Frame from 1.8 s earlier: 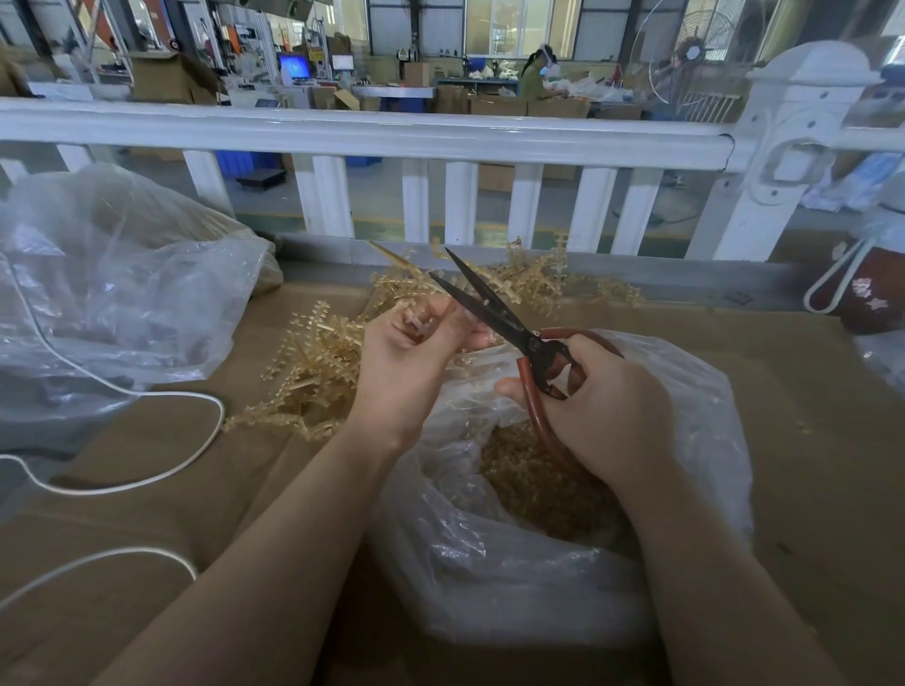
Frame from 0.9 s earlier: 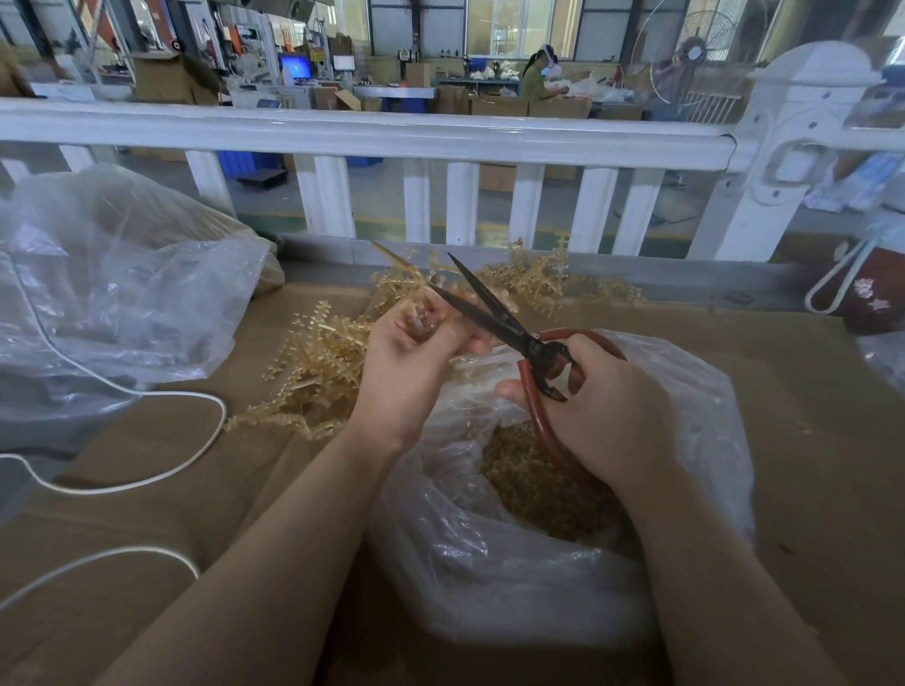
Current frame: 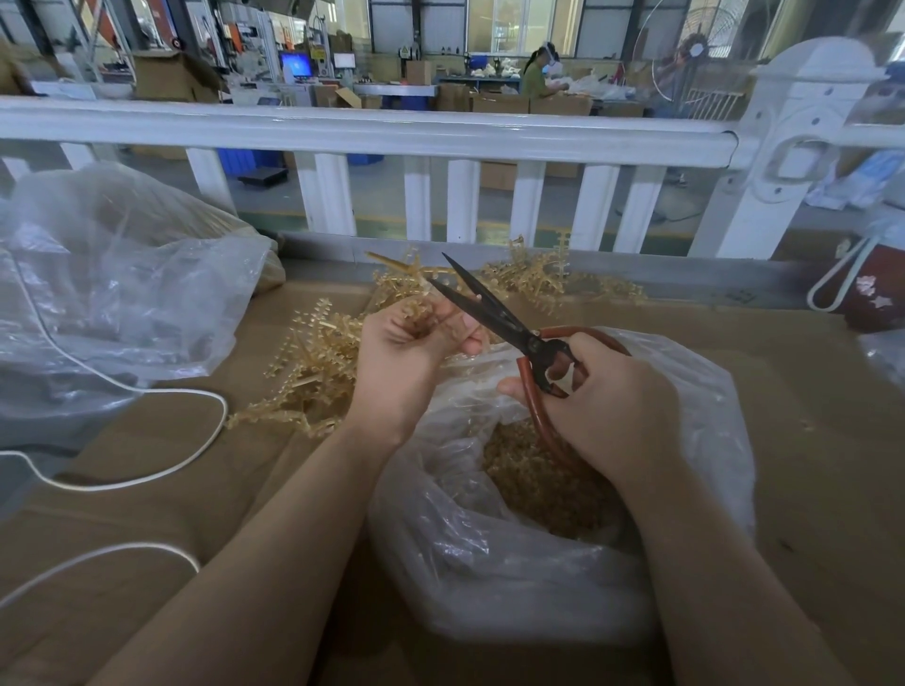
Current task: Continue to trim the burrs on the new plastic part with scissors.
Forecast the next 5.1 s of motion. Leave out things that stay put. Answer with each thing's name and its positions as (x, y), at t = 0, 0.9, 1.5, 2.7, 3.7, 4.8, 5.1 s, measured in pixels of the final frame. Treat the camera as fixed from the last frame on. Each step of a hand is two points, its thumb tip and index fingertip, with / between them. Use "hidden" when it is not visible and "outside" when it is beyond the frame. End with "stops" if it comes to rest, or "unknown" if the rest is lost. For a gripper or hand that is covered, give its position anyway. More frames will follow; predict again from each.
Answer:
red-handled scissors: (536, 348) (535, 349) (547, 332) (535, 346) stops
golden branched plastic part: (450, 297) (451, 299) (502, 344) (472, 309) (475, 315) stops
left hand: (468, 321)/(475, 332) (464, 320)/(469, 328) (507, 361)/(506, 352) (476, 326)/(473, 333) (479, 327)/(474, 305) (479, 323)/(486, 327) (474, 319)/(477, 319)
right hand: (500, 376)/(552, 382) (502, 378)/(556, 386) (520, 353)/(534, 369) (497, 378)/(542, 367) (495, 379)/(556, 378) (495, 375)/(543, 374) (499, 369)/(556, 368)

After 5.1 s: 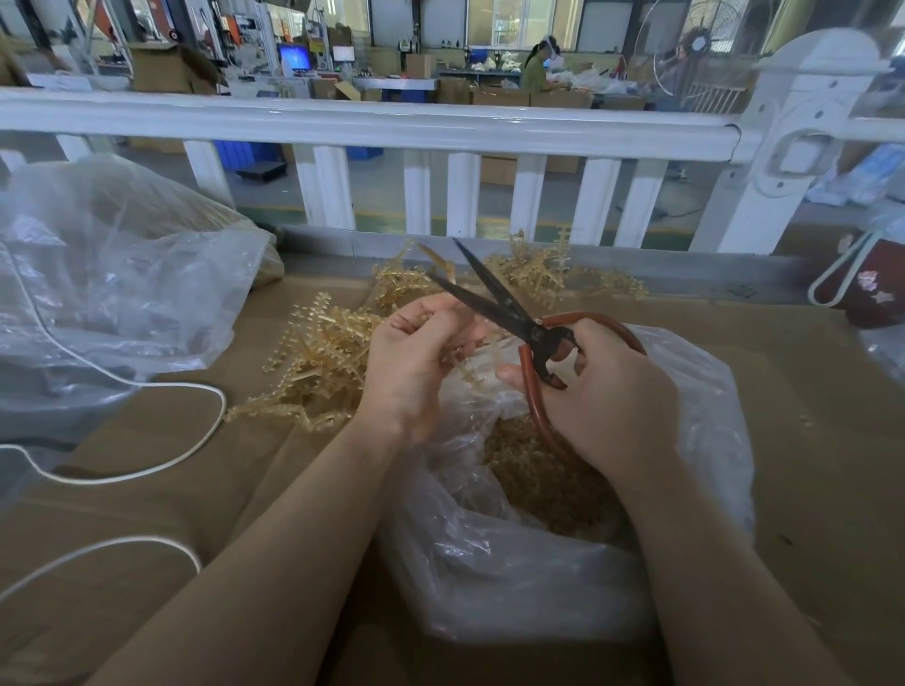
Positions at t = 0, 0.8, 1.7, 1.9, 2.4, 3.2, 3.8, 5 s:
red-handled scissors: (537, 337) (533, 341) (537, 342) (537, 342) (538, 342) (554, 322) (618, 295) (573, 305)
golden branched plastic part: (472, 314) (481, 322) (484, 322) (485, 322) (486, 322) (489, 319) (523, 301) (488, 296)
left hand: (473, 313)/(477, 313) (483, 326)/(490, 320) (473, 319)/(481, 324) (475, 316)/(485, 321) (477, 316)/(485, 324) (474, 315)/(483, 318) (516, 347)/(528, 350) (479, 306)/(484, 305)
right hand: (498, 364)/(556, 363) (497, 368)/(553, 375) (500, 369)/(547, 369) (502, 368)/(544, 365) (501, 368)/(548, 373) (512, 349)/(523, 353) (559, 313)/(568, 331) (529, 327)/(542, 343)

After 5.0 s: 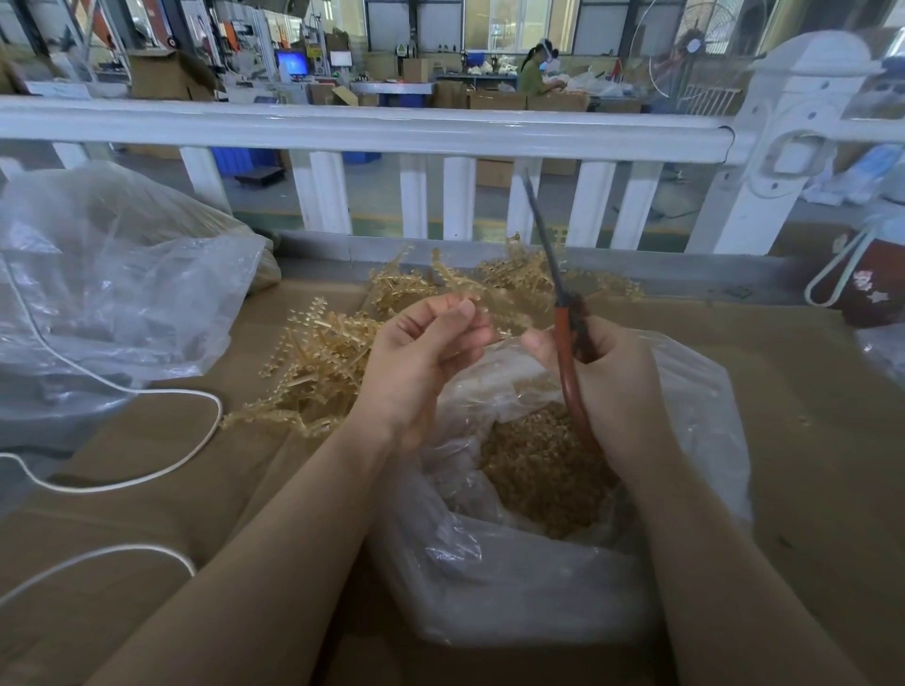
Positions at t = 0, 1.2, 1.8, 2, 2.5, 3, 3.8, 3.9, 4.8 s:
red-handled scissors: (566, 308) (523, 346) (525, 346) (527, 344) (528, 346) (529, 346) (545, 323) (545, 322) (530, 346)
golden branched plastic part: (481, 300) (458, 303) (458, 304) (462, 307) (464, 311) (471, 314) (491, 326) (487, 313) (457, 289)
left hand: (472, 310)/(477, 309) (460, 312)/(461, 299) (458, 313)/(461, 301) (465, 318)/(470, 308) (466, 321)/(471, 312) (473, 323)/(472, 317) (503, 340)/(499, 350) (495, 332)/(496, 346) (457, 308)/(471, 312)
right hand: (522, 331)/(536, 347) (486, 379)/(528, 373) (486, 380)/(536, 380) (489, 376)/(539, 374) (490, 376)/(541, 379) (491, 375)/(539, 380) (516, 353)/(523, 357) (511, 348)/(527, 358) (494, 375)/(541, 374)

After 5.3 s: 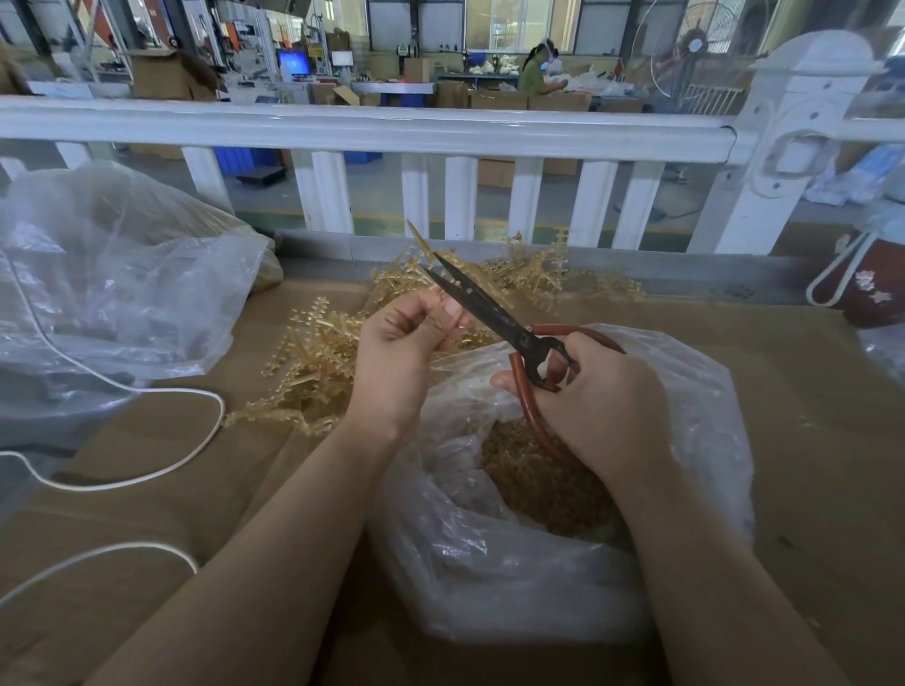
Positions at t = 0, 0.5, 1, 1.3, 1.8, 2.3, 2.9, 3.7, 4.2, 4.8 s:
red-handled scissors: (530, 347) (530, 345) (529, 344) (530, 345) (528, 344) (525, 344) (539, 325) (526, 344) stops
golden branched plastic part: (461, 289) (461, 294) (461, 293) (462, 293) (462, 295) (466, 295) (491, 316) (472, 299) (467, 315) (470, 317)
left hand: (457, 308)/(467, 315) (465, 313)/(471, 327) (458, 315)/(459, 335) (454, 315)/(452, 336) (452, 314)/(450, 332) (461, 315)/(468, 335) (499, 345)/(497, 356) (453, 316)/(467, 319) (455, 317)/(464, 327) (458, 317)/(470, 319)
right hand: (496, 375)/(550, 386) (496, 374)/(545, 376) (495, 375)/(562, 388) (494, 372)/(555, 381) (493, 372)/(561, 387) (494, 374)/(550, 386) (511, 351)/(523, 365) (489, 377)/(533, 360) (486, 374)/(545, 379) (489, 381)/(541, 380)

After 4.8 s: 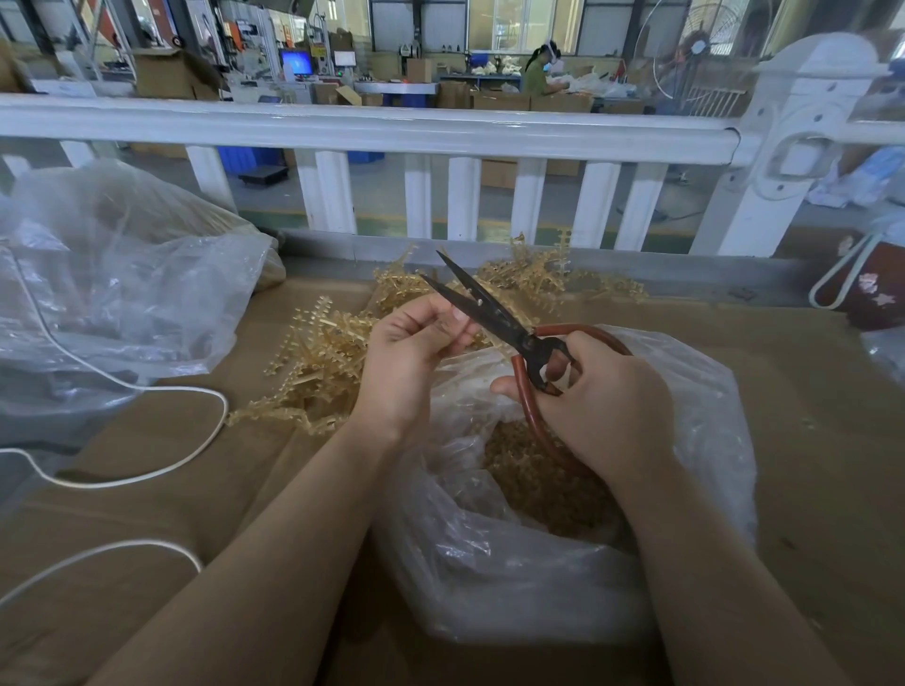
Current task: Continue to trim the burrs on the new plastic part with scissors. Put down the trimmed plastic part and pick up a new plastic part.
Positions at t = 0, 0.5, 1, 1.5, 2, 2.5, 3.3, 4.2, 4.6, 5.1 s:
red-handled scissors: (532, 347) (532, 349) (530, 351) (528, 353) (536, 349) (535, 351) (533, 348) (565, 325) (551, 328) (570, 315)
golden branched plastic part: (475, 317) (477, 320) (476, 323) (474, 326) (478, 328) (479, 331) (481, 333) (466, 341) (473, 344) (477, 350)
left hand: (464, 317)/(476, 319) (459, 313)/(467, 309) (459, 326)/(476, 321) (460, 329)/(473, 324) (456, 304)/(464, 306) (456, 313)/(471, 304) (462, 311)/(480, 310) (423, 296)/(430, 295) (435, 298)/(443, 300) (442, 303)/(452, 303)
right hand: (495, 381)/(546, 381) (501, 375)/(542, 374) (495, 380)/(532, 371) (491, 386)/(533, 375) (503, 376)/(553, 388) (499, 379)/(543, 377) (497, 379)/(549, 385) (533, 341)/(527, 356) (518, 355)/(516, 359) (521, 345)/(522, 350)

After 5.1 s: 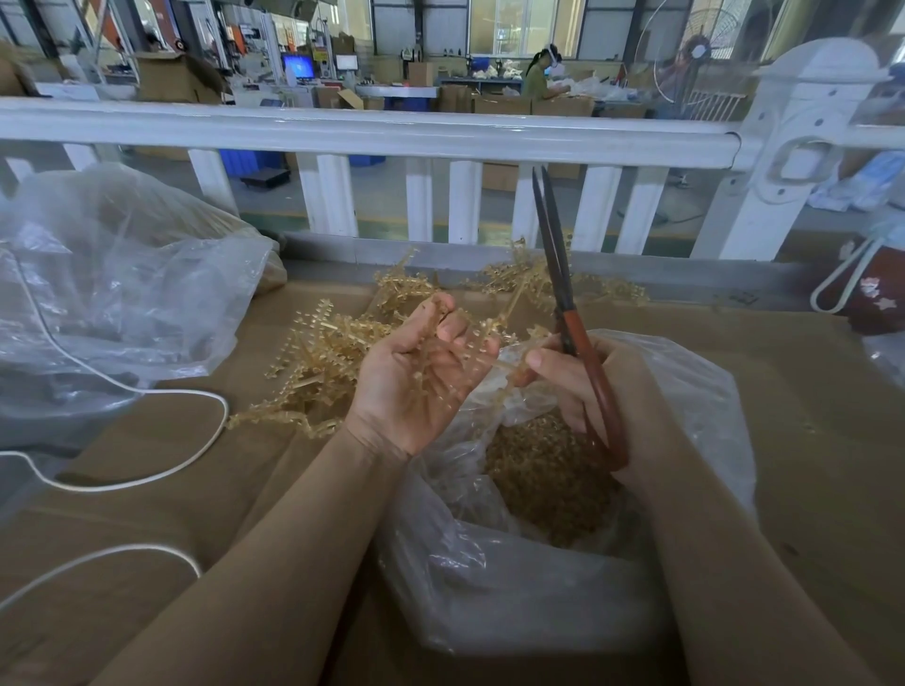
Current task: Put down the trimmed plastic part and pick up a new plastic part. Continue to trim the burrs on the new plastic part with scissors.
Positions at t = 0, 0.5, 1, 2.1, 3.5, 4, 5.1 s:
red-handled scissors: (571, 320) (574, 318) (580, 316) (577, 324) (575, 327) (584, 320) (644, 302)
golden branched plastic part: (478, 354) (464, 341) (420, 340) hidden hidden hidden hidden
golden branched plastic part: hidden hidden hidden (461, 311) (437, 256) (471, 276) (560, 297)
left hand: (443, 307)/(454, 307) (421, 291)/(432, 292) (352, 284)/(354, 298) (501, 347)/(509, 334) (379, 226)/(404, 215) (429, 231)/(455, 240) (514, 365)/(529, 338)
right hand: (523, 349)/(523, 354) (532, 348)/(528, 357) (539, 346)/(540, 359) (564, 328)/(562, 347) (557, 333)/(564, 360) (562, 332)/(567, 364) (593, 318)/(583, 332)

